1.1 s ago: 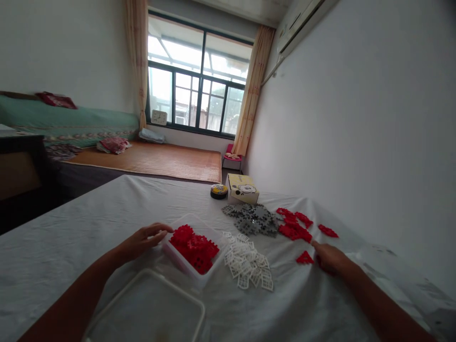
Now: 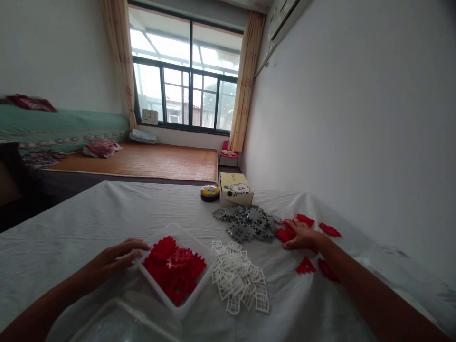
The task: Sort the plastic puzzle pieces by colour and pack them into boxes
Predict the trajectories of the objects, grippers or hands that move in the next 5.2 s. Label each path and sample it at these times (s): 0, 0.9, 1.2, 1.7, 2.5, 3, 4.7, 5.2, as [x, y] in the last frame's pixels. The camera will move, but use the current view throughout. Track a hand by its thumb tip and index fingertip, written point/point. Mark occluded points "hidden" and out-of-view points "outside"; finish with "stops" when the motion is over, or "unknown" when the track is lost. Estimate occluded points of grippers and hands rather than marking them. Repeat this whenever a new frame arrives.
bunch of red puzzle pieces: [291, 229] [296, 230] [298, 216] [170, 250] [172, 242] hidden hidden hidden
left hand: [142, 253]/[149, 251] [140, 254]/[150, 254] [140, 254]/[149, 254] [139, 258]/[153, 251] [141, 253]/[156, 242] stops
right hand: [288, 247]/[288, 223] [303, 241]/[291, 225] [296, 225]/[291, 213] [171, 261]/[169, 240] unknown

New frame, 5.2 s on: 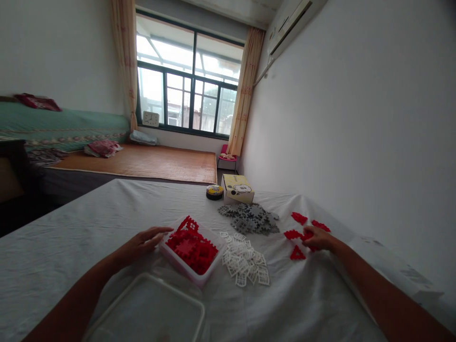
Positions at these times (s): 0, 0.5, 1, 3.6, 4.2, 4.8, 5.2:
bunch of red puzzle pieces: [302, 237] [226, 228] [194, 245] hidden hidden hidden hidden
bunch of red puzzle pieces: [300, 218] [300, 218] [300, 218] hidden [293, 212] [194, 236] hidden
left hand: [164, 235]/[172, 231] [164, 237]/[173, 233] [163, 238]/[173, 232] [167, 231]/[172, 230] [165, 234]/[170, 232] [162, 238]/[171, 224] [172, 241]/[176, 233]
right hand: [305, 243]/[308, 239] [219, 240]/[223, 229] [194, 230]/[183, 218] unknown

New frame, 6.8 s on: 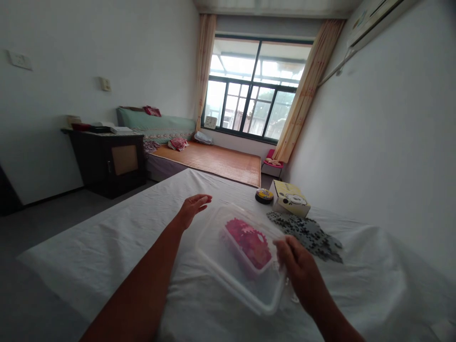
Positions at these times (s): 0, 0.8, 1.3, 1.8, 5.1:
clear plastic container: [249, 248] [249, 248] [248, 246] [243, 245] [402, 258]
clear plastic lid: [242, 256] [249, 238] [249, 238] [244, 237] [405, 252]
left hand: [207, 199]/[210, 199] [231, 216]/[234, 213] [228, 213]/[229, 212] [224, 212]/[223, 210] [239, 230]/[237, 230]
right hand: [278, 245]/[279, 256] [274, 236]/[270, 234] [270, 235]/[266, 248] [267, 237]/[263, 245] outside

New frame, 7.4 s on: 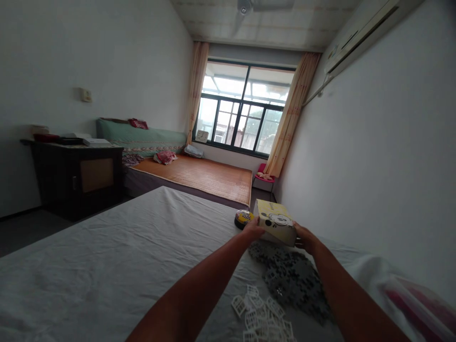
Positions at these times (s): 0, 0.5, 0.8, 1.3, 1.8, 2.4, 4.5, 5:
yellow cartoon box lid: [274, 216] [216, 253] [186, 285] [187, 279] [225, 249] [200, 200] [191, 217] [191, 217]
white cardboard box base: [273, 235] [209, 305] outside outside [184, 300] [204, 311] [207, 306] [207, 306]
left hand: [265, 233]/[267, 220] [175, 261]/[179, 266] [141, 286]/[145, 289] [146, 293]/[154, 282] [152, 292]/[167, 259] [177, 284]/[188, 261] [173, 262]/[184, 265] [173, 264]/[185, 268]
right hand: [292, 221]/[288, 226] [252, 276]/[250, 253] [226, 298]/[219, 291] [173, 341]/[157, 309] [233, 284]/[236, 243] [214, 218]/[210, 197] unknown

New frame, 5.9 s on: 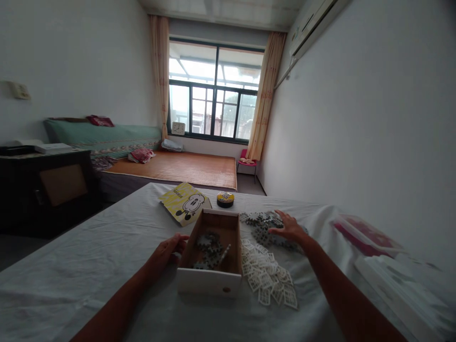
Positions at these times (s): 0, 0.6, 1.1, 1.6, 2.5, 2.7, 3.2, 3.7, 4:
bunch of grey puzzle pieces: [279, 229] [282, 234] [285, 235] [294, 217] [215, 251] hidden hidden hidden hidden
right hand: [269, 230]/[271, 213] [281, 243]/[277, 225] [283, 241]/[281, 229] [290, 226]/[293, 218] [252, 226]/[252, 209] [255, 231]/[252, 214] [264, 229]/[257, 214] [267, 227]/[259, 215] [270, 225]/[266, 219]

